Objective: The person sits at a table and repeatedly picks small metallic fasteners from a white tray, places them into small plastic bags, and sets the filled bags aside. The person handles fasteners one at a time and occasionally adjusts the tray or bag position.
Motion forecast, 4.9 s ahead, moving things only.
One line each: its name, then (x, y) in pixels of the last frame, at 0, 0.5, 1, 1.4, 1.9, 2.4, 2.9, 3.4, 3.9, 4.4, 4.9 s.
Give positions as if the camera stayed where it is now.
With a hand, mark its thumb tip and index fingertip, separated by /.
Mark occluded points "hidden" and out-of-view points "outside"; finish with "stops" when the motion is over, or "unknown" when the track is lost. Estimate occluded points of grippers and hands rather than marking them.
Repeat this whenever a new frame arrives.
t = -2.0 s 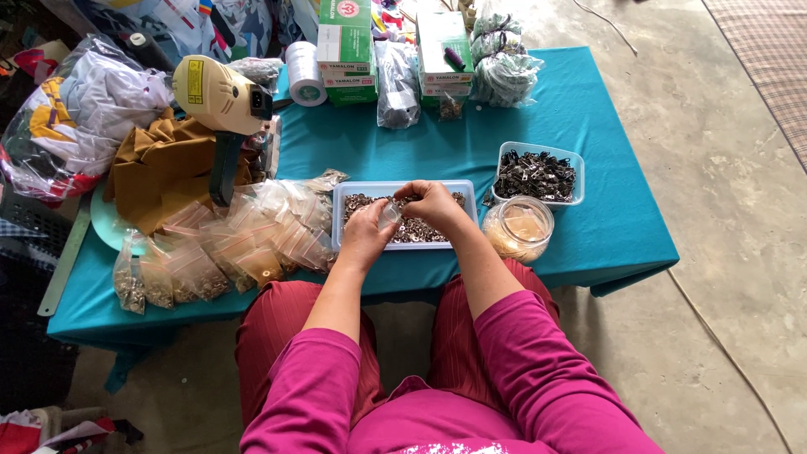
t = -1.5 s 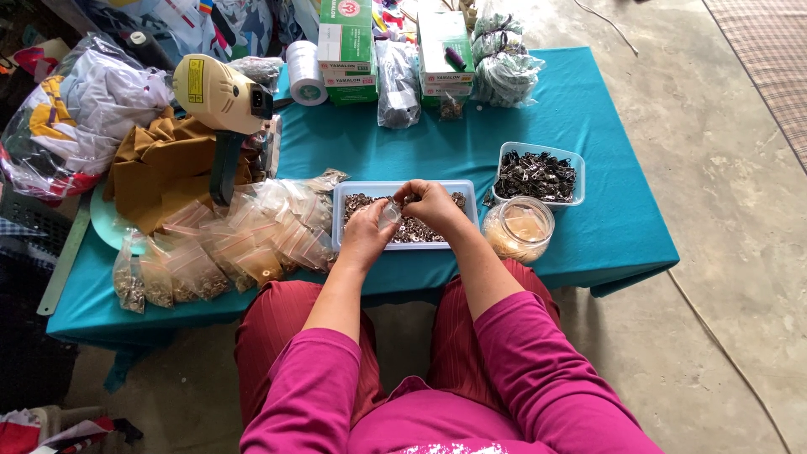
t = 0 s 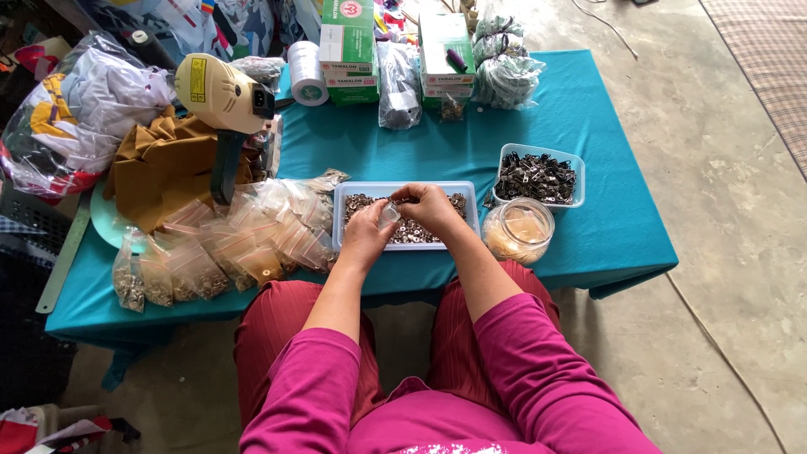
left hand: (396, 226)/(388, 201) (397, 226)/(389, 202) (396, 226)/(388, 202) (396, 225)/(390, 203) (395, 224)/(388, 204) (390, 218)/(381, 198) (385, 216)/(373, 195) (387, 216)/(375, 196) (391, 220)/(381, 198) (396, 225)/(387, 201) (396, 224)/(388, 201)
right hand: (399, 211)/(388, 198) (403, 210)/(389, 200) (402, 212)/(386, 203) (402, 211)/(386, 203) (406, 208)/(384, 199) (411, 211)/(399, 207) (410, 231)/(405, 229) (411, 206)/(408, 194) (410, 203)/(407, 187) (401, 207)/(399, 192) (400, 207)/(398, 191)

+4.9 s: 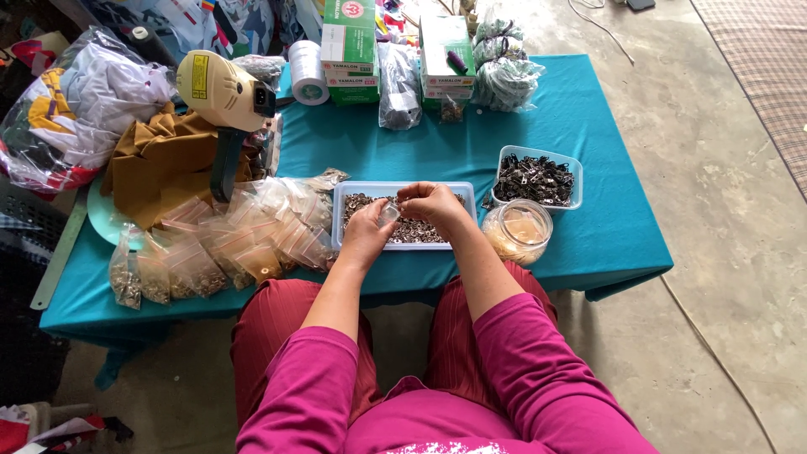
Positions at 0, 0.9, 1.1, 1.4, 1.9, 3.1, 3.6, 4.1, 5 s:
left hand: (395, 224)/(388, 200) (396, 219)/(389, 196) (397, 218)/(389, 197) (398, 219)/(391, 196) (398, 221)/(391, 198) (395, 219)/(390, 200) (395, 220)/(391, 201) (393, 214)/(384, 195) (408, 232)/(410, 217)
right hand: (401, 207)/(398, 191) (403, 206)/(395, 189) (406, 207)/(396, 192) (408, 208)/(397, 191) (403, 207)/(395, 192) (402, 206)/(391, 201) (400, 202)/(382, 197) (409, 193)/(399, 191) (399, 192)/(408, 163)

